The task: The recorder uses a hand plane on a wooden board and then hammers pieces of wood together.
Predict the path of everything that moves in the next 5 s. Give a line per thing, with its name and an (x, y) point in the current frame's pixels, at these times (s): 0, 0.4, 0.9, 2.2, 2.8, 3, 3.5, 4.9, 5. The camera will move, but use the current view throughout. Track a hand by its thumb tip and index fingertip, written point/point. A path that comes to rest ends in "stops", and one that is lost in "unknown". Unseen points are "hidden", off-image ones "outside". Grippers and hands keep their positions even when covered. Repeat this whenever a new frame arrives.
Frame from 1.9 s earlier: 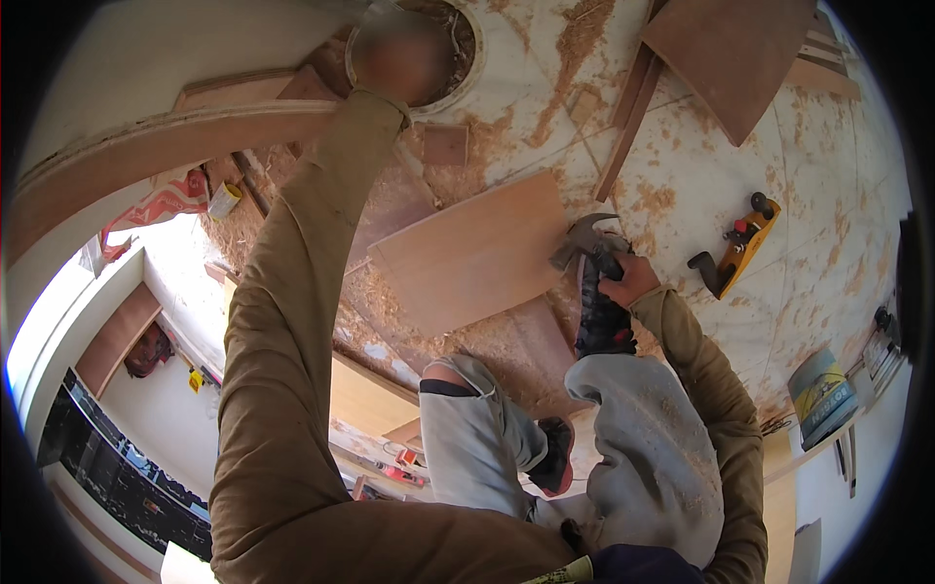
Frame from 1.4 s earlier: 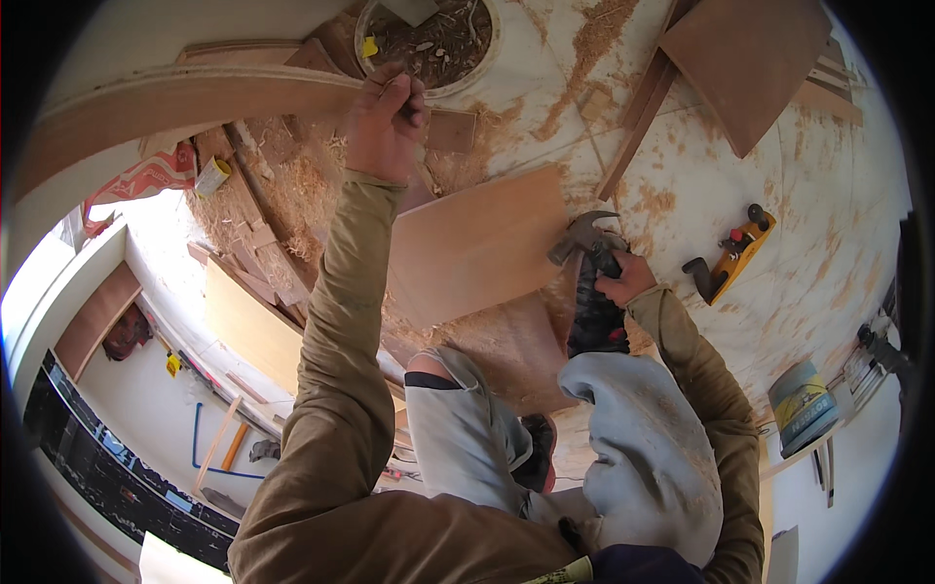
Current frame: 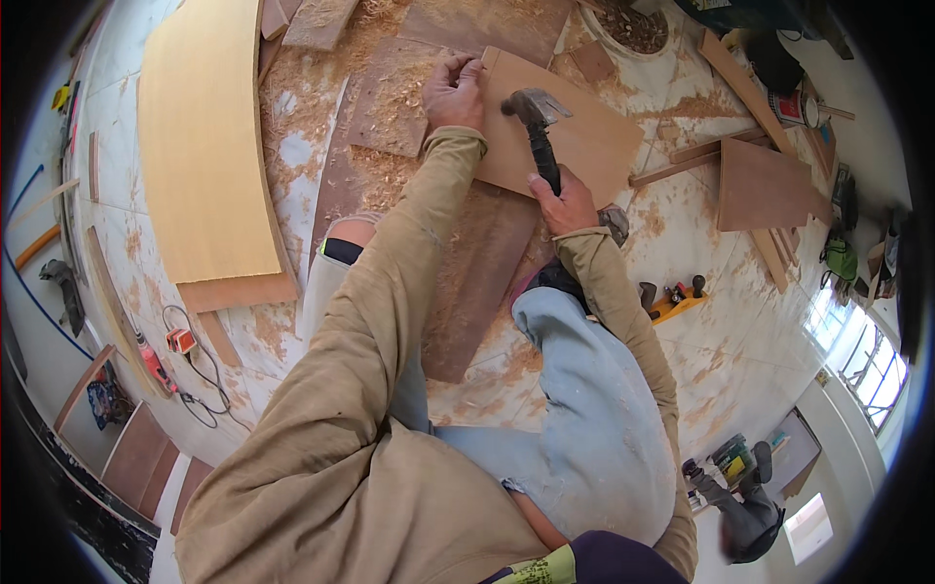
claw hammer with black handle: (539, 137) (544, 130) (539, 82) (549, 82) (524, 104) (528, 93) (536, 81) (533, 134) (534, 133)
left hand: (479, 61)/(474, 57) (477, 64)/(475, 62) (480, 64)/(478, 61) (484, 69)/(481, 59) (485, 67)/(482, 63) (483, 62)/(483, 60) (477, 67)/(481, 60) (457, 85)/(452, 77) (476, 91)/(467, 83)
right hand: (534, 175)/(544, 177) (537, 170)/(547, 173) (540, 115)/(544, 136) (557, 116)/(558, 138) (531, 128)/(549, 145) (533, 120)/(550, 138) (539, 114)/(545, 129) (539, 161)/(547, 177) (540, 161)/(548, 178)

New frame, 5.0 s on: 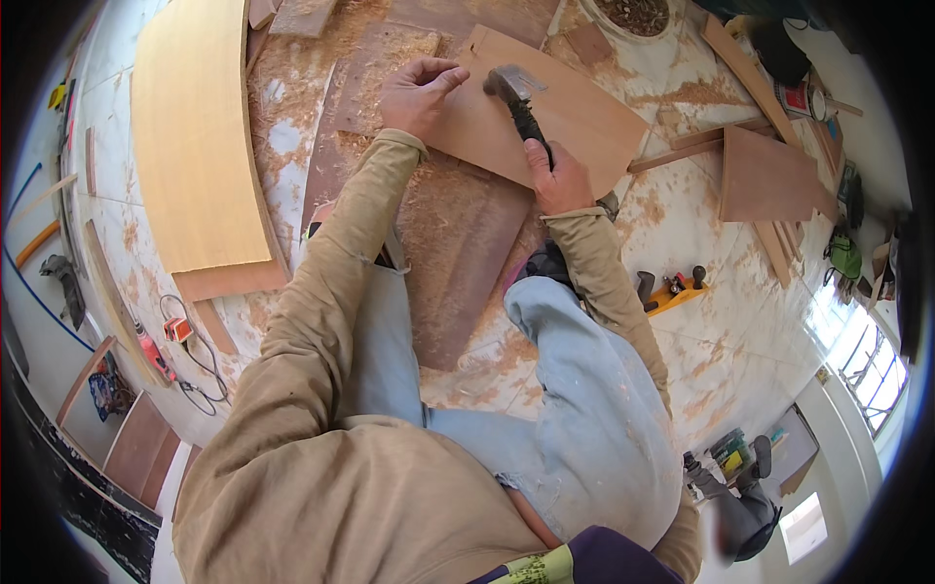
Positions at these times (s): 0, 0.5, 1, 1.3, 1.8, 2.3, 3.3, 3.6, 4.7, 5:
claw hammer with black handle: (524, 115) (552, 125) (525, 118) (528, 113) (529, 119) (538, 134) (521, 97) (513, 83) (503, 93) (504, 100)
left hand: (464, 73)/(455, 65) (476, 107)/(466, 92) (474, 109)/(473, 101) (474, 108)/(473, 99) (477, 108)/(475, 99) (434, 65)/(432, 54) (450, 76)/(447, 72) (451, 75)/(450, 72) (458, 81)/(453, 75) (459, 80)/(455, 75)
right hand: (531, 144)/(539, 162) (555, 159)/(551, 180) (532, 150)/(545, 163) (533, 146)/(546, 154) (531, 144)/(548, 152) (545, 162)/(552, 176) (535, 135)/(543, 157) (523, 118)/(533, 140) (512, 126)/(523, 144) (509, 137)/(529, 150)

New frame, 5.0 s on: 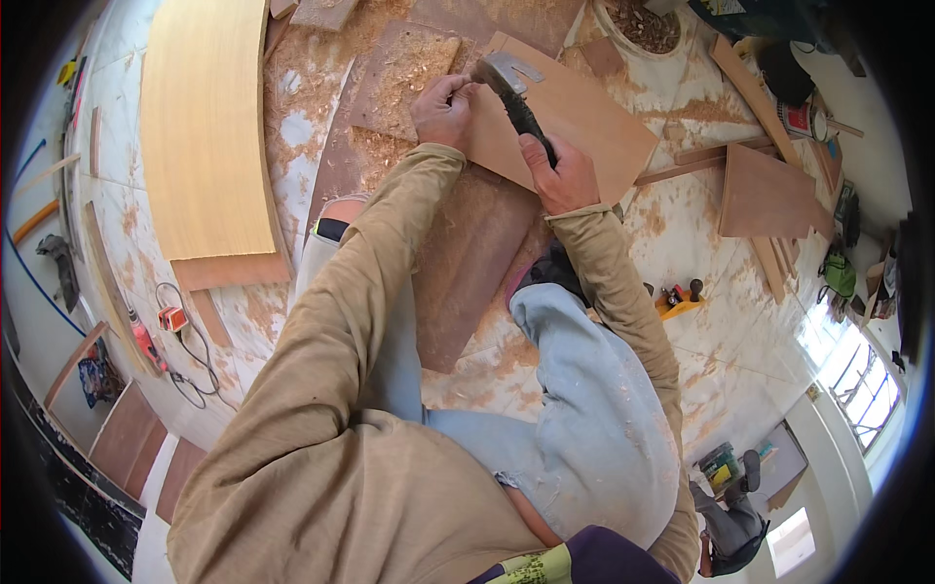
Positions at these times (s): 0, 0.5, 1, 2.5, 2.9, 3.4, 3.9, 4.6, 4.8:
claw hammer with black handle: (516, 107) (661, 164) (688, 117) (558, 152) (569, 85) (485, 55) (558, 88) (568, 203) (554, 195)
plywood panel with one rounded corner: (555, 120) (558, 127) (585, 54) (543, 145) stops
left hand: (471, 86)/(467, 80) (463, 78)/(463, 79) outside (476, 82)/(469, 81) (470, 88)/(466, 70) (467, 89)/(461, 64) (483, 84)/(479, 69) (512, 73)/(518, 57) (522, 65)/(522, 57)
right hand: (520, 143)/(536, 157) (623, 177)/(627, 183) (686, 105)/(664, 120) (589, 192)/(566, 159) (557, 31)/(565, 37) (426, 16)/(458, 38) (664, 72)/(663, 95) (619, 304)/(616, 256) (586, 271)/(592, 236)

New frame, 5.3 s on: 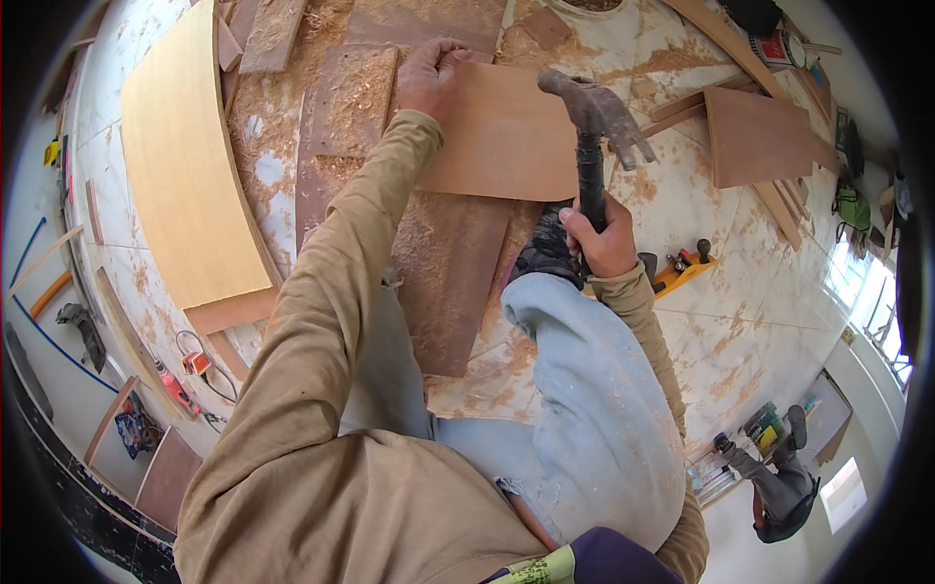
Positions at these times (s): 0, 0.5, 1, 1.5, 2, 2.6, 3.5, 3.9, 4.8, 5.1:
claw hammer with black handle: (590, 153) (549, 77) (520, 80) (520, 89) (528, 101) (487, 131) (483, 84) (460, 66) (624, 120) (668, 88)
plywood panel with one rounded corner: (511, 131) (511, 131) (511, 131) (511, 131) (511, 131) (511, 131) (511, 131) (511, 131) (506, 127) (514, 82)
left hand: (461, 51)/(460, 47) (467, 57)/(467, 54) (469, 59)/(468, 53) (470, 63)/(473, 58) (454, 66)/(457, 53) (403, 58)/(404, 48) (416, 59)/(414, 56) (418, 63)/(418, 59) (429, 189)/(411, 148) (416, 95)/(404, 56)
right hand: (564, 210)/(570, 212) (532, 129)/(542, 146) (507, 134)/(531, 140) (519, 131)/(532, 142) (526, 136)/(538, 148) (492, 165)/(512, 179) (488, 130)/(508, 148) (463, 107)/(487, 120) (593, 151)/(600, 151) (646, 93)/(629, 98)

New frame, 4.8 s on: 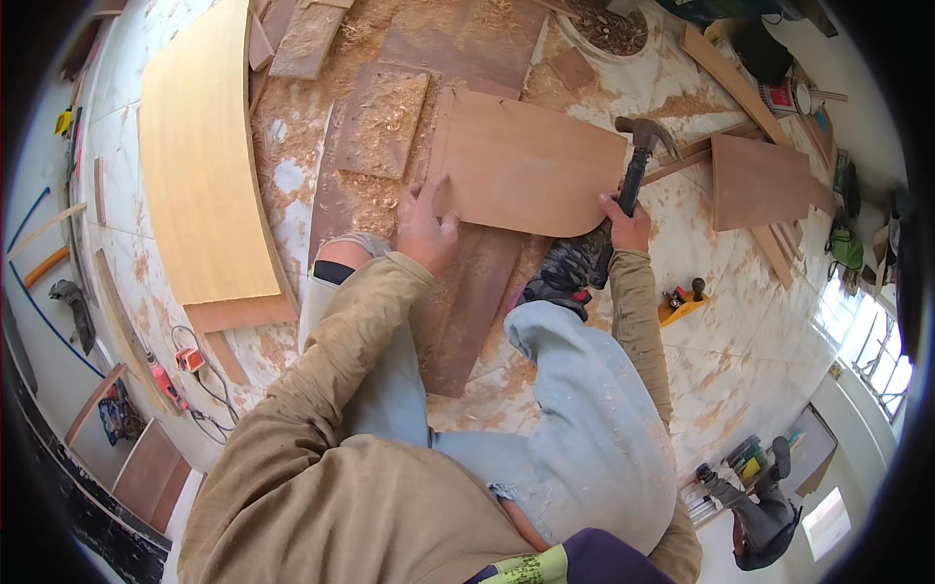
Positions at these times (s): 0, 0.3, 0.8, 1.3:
claw hammer with black handle: (637, 168) (681, 142) (674, 106) (662, 112)
plywood panel with one rounded corner: (526, 164) (546, 125) (553, 76) (549, 82)
left hand: (451, 216)/(438, 175) (457, 129)/(448, 87) (462, 41)/(457, 19) (467, 56)/(470, 52)
right hand: (605, 195)/(611, 195) (661, 145)/(644, 147) (664, 107)/(649, 130) (658, 134)/(654, 156)

